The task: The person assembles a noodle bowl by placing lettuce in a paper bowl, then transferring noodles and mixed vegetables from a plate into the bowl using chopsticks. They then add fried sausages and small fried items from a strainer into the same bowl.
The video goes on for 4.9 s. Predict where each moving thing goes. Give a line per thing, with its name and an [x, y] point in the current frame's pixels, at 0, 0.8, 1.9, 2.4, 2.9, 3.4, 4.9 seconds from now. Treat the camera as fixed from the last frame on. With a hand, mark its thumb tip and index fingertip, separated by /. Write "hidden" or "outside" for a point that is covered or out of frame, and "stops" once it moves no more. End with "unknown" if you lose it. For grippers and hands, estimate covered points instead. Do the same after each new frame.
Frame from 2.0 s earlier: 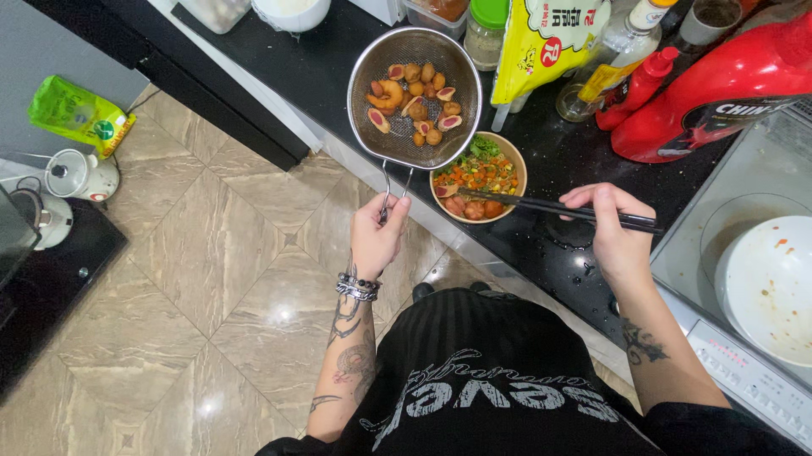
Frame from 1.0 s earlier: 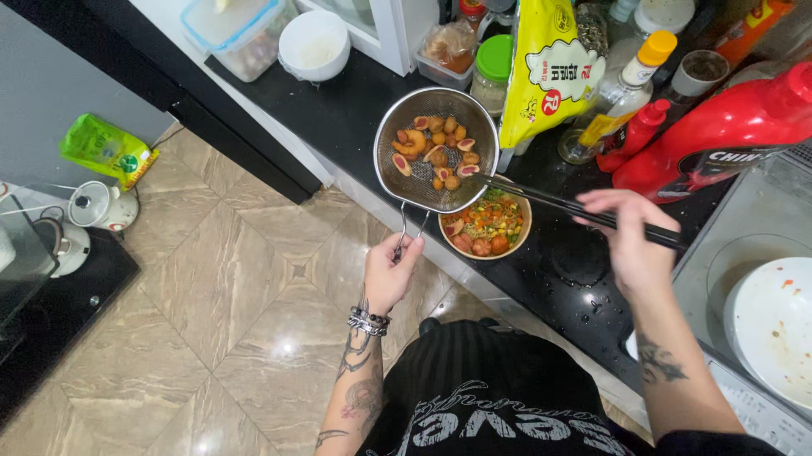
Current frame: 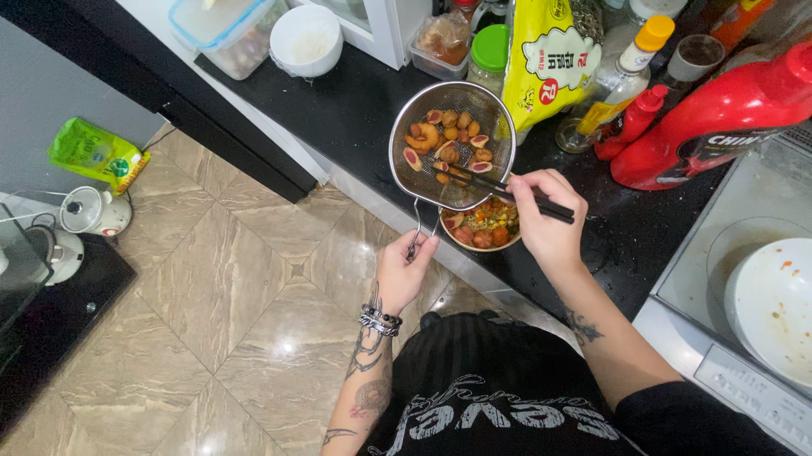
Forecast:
metal mesh strainer: [452, 146] [411, 125] [437, 141] [440, 141] [439, 139] [412, 134] [441, 140]
pair of black chopsticks: [505, 193] [545, 226] [540, 185] [544, 177] [552, 169] [571, 225] [515, 191]
curved fried shrimp: [425, 137] [387, 125] [409, 131] [413, 134] [412, 134] [387, 136] [413, 136]
battered sausage slice: [457, 171] [460, 212] [451, 216] [451, 216] [451, 216] [451, 216] hidden
battered sausage slice: [480, 166] [446, 141] [461, 164] [463, 162] [463, 165] [474, 221] [471, 221]
battered sausage slice: [478, 141] [439, 118] [461, 138] [467, 143] [468, 142] [446, 138] [467, 142]
battered sausage slice: hidden [409, 133] [428, 145] [433, 146] [432, 147] [411, 145] [436, 147]
battered sausage slice: [412, 158] [380, 147] [396, 154] [401, 155] [401, 155] [381, 158] [402, 158]
battered sausage slice: [434, 117] [393, 102] [419, 114] [423, 114] [423, 115] [395, 115] [423, 116]
left hand: [435, 240]/[428, 253] [412, 217]/[410, 234] [423, 235]/[415, 249] [426, 235]/[419, 248] [425, 233]/[418, 247] [410, 225]/[408, 244] [433, 234]/[429, 249]
right hand: [520, 180]/[516, 186] [560, 217]/[559, 220] [554, 170]/[551, 177] [563, 154]/[552, 164] [576, 143]/[562, 156] [608, 201]/[594, 214] [516, 193]/[517, 187]

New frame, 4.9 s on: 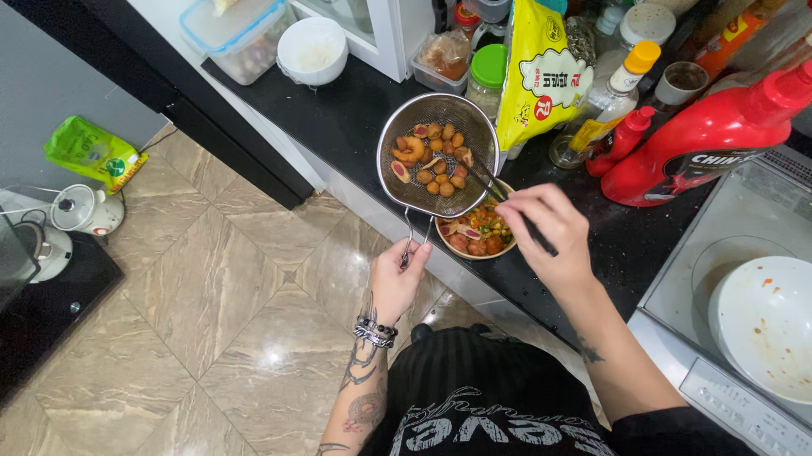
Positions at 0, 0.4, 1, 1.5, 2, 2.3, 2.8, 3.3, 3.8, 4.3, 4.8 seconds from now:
metal mesh strainer: [438, 155] [423, 159] [400, 154] [404, 157] [413, 159] [428, 161] [433, 164] [398, 155] [401, 158] [408, 158] [432, 161]
pair of black chopsticks: [510, 206] [563, 205] [544, 238] [554, 241] [600, 230] [503, 191] [512, 189] [569, 239] [572, 233] [574, 222] [468, 198]
curved fried shrimp: [411, 149] [397, 156] [377, 155] [381, 157] [390, 156] [402, 155] [407, 159] [375, 156] [379, 159] [384, 157] [407, 156]
battered sausage slice: [464, 157] [465, 164] [456, 216] [455, 218] [455, 218] [455, 218] [455, 218] [455, 218] [455, 218] [455, 218] hidden
battered sausage slice: [433, 161] [420, 166] [399, 165] [404, 168] [412, 167] [424, 168] [428, 173] [468, 231] stops
battered sausage slice: [400, 171] [389, 176] [370, 176] [375, 179] [382, 176] [393, 176] [399, 179] [369, 176] [373, 180] [376, 177] [399, 175]
battered sausage slice: [421, 130] [406, 137] [383, 135] [388, 138] [398, 137] [412, 136] [418, 141] [382, 137] [387, 140] [393, 137] [418, 134]
left hand: [428, 246]/[424, 261] [417, 248]/[414, 264] [401, 244]/[399, 263] [405, 246]/[402, 263] [409, 248]/[407, 265] [416, 252]/[413, 267] [419, 253]/[414, 268] [398, 243]/[398, 261] [399, 247]/[398, 264] [402, 249]/[399, 265] [419, 256]/[416, 273]
right hand: [510, 208]/[512, 202] [599, 194]/[582, 201] [578, 223]/[562, 234] [593, 214]/[571, 229] [634, 201]/[595, 217] [518, 190]/[512, 193] [529, 177]/[523, 182] [606, 217]/[590, 229] [610, 215]/[592, 225] [624, 204]/[595, 217] [474, 190]/[468, 196]

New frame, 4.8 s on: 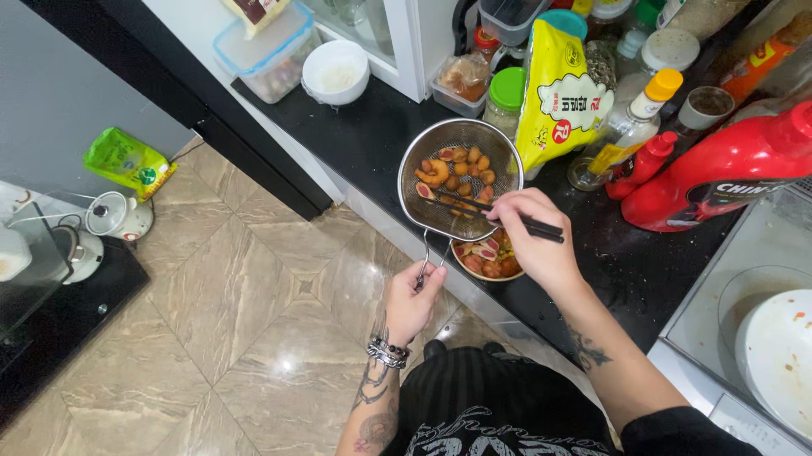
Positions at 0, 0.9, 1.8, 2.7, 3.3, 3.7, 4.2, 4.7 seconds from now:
metal mesh strainer: [459, 179] [441, 176] [421, 167] [433, 174] [445, 178] [469, 186] [462, 183] [472, 186]
pair of black chopsticks: [495, 215] [589, 240] [548, 261] [555, 281] [560, 228] [516, 197] [531, 204] [509, 201]
curved fried shrimp: [435, 174] [419, 174] [402, 169] [413, 174] [422, 175] [446, 180] [442, 180] [451, 190]
battered sausage slice: [425, 191] [471, 206] [476, 241] [485, 256] stops
battered sausage slice: [447, 153] [428, 156] [407, 150] [420, 154] [432, 155] [455, 160] [443, 160] [455, 173]
left hand: [444, 270]/[440, 286] [432, 261]/[430, 276] [421, 255]/[419, 271] [427, 260]/[423, 276] [433, 266]/[431, 280] [448, 274]/[445, 289] [444, 270]/[442, 283] [450, 274]/[446, 288]
right hand: [501, 208]/[495, 213] [629, 225]/[610, 233] [552, 250]/[548, 254] [561, 275]/[553, 278] [583, 217]/[567, 225] [512, 197]/[515, 191] [538, 199]/[538, 199] [504, 206]/[506, 200]

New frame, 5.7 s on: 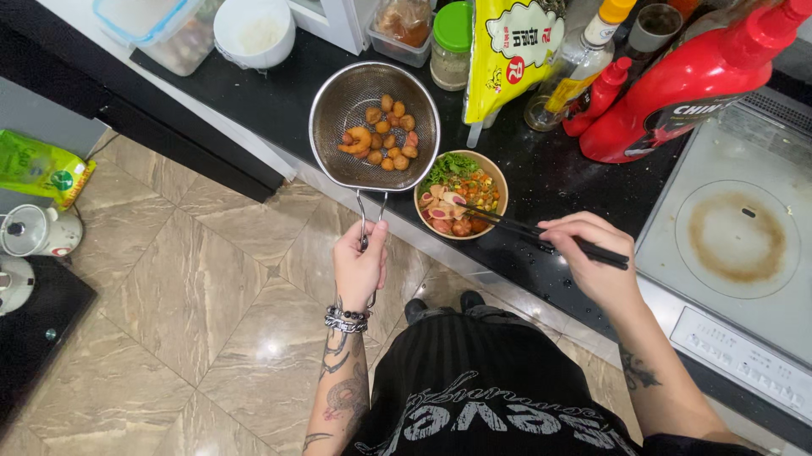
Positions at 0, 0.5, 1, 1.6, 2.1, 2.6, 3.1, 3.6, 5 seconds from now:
metal mesh strainer: [374, 127] [372, 129] [380, 130] [380, 128] [382, 127] [381, 125] [387, 129] [398, 129] [479, 143]
pair of black chopsticks: [543, 234] [560, 240] [570, 241] [563, 218] [561, 223] [545, 216] [542, 207] [602, 209] [568, 202]
curved fried shrimp: [358, 141] [355, 141] [362, 142] [362, 140] [365, 140] [364, 140] [368, 140] [376, 138] [483, 134]
left hand: [382, 224]/[383, 243] [381, 226]/[382, 243] [386, 228]/[386, 244] [387, 225]/[387, 244] [389, 226]/[389, 243] [389, 225]/[390, 242] [392, 225]/[393, 241] [395, 226]/[394, 244] [437, 238]/[438, 250]
right hand: [555, 234]/[550, 235] [567, 238]/[564, 238] [587, 225]/[577, 233] [596, 199]/[579, 212] [572, 203]/[563, 213] [545, 192]/[543, 200] [556, 182]/[549, 191] [635, 181]/[609, 194] [611, 196]/[592, 202]

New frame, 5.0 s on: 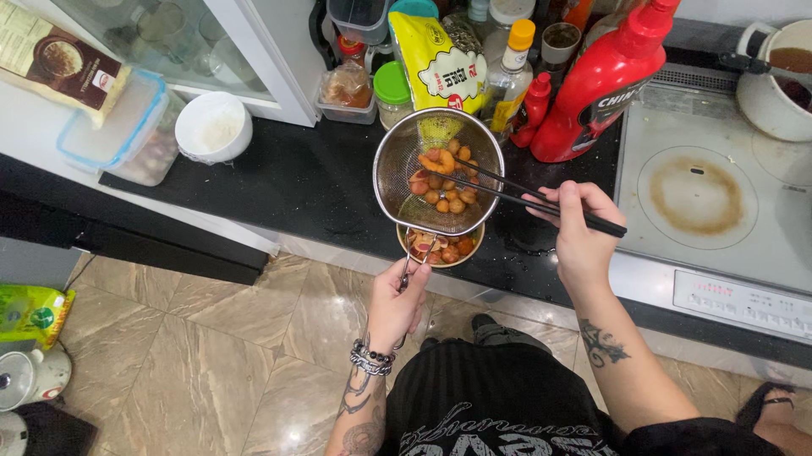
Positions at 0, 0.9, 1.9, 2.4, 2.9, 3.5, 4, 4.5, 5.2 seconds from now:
metal mesh strainer: [438, 171] [414, 167] [417, 167] [425, 165] [441, 173] [456, 181] [438, 166] [445, 176] [416, 173]
pair of black chopsticks: [533, 200] [499, 216] [500, 189] [504, 194] [488, 220] [506, 225] [547, 250] [482, 244] [581, 302]
curved fried shrimp: [439, 162] [429, 173] [430, 165] [438, 164] [449, 178] [464, 185] [451, 178] [455, 187] [430, 184]
left hand: [426, 267]/[430, 279] [419, 263]/[423, 276] [424, 262]/[427, 276] [423, 261]/[426, 273] [410, 265]/[407, 280] [415, 268]/[409, 283] [403, 257]/[396, 273] [404, 265]/[399, 279] [385, 266]/[380, 281]
right hand: [568, 184]/[554, 195] [501, 221]/[504, 217] [515, 176]/[511, 181] [527, 179]/[514, 187] [510, 216]/[503, 219] [535, 227]/[524, 228] [593, 259]/[571, 263] [501, 242]/[495, 245] [626, 296]/[606, 303]

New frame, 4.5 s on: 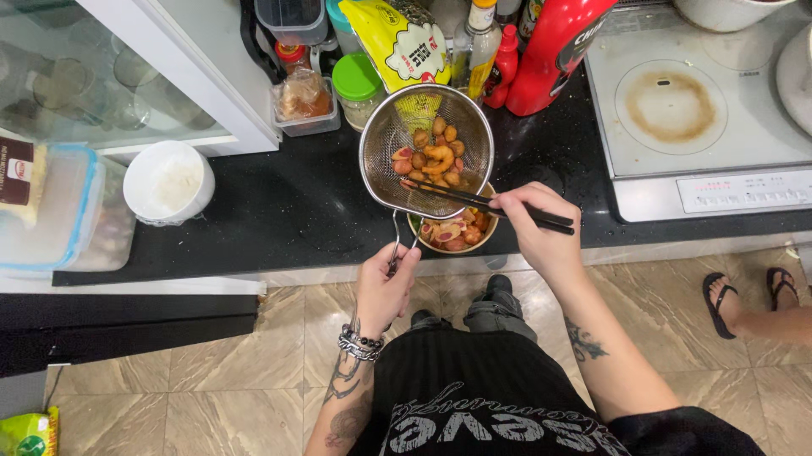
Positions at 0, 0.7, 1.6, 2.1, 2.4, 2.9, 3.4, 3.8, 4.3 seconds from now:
metal mesh strainer: [426, 151] [398, 157] [394, 163] [405, 163] [422, 166] [410, 166] [379, 162] [369, 165] [368, 171]
pair of black chopsticks: [488, 205] [593, 228] [560, 236] [633, 210] [524, 196] [513, 189] [583, 196] [560, 201] [561, 162]
curved fried shrimp: [440, 158] [414, 164] [412, 168] [418, 169] [434, 171] [422, 171] [478, 154] [466, 179] [471, 182]
left hand: [416, 251]/[414, 267] [397, 260]/[397, 276] [393, 263]/[395, 279] [399, 263]/[400, 276] [407, 265]/[407, 280] [402, 264]/[402, 278] [383, 262]/[385, 277] [376, 263]/[382, 276] [376, 268]/[380, 284]
right hand: [507, 197]/[500, 202] [634, 209]/[617, 221] [576, 220]/[567, 233] [647, 180]/[621, 203] [547, 188]/[540, 193] [530, 178]/[526, 183] [627, 181]/[607, 196] [592, 182]/[578, 196] [553, 149]/[560, 149]

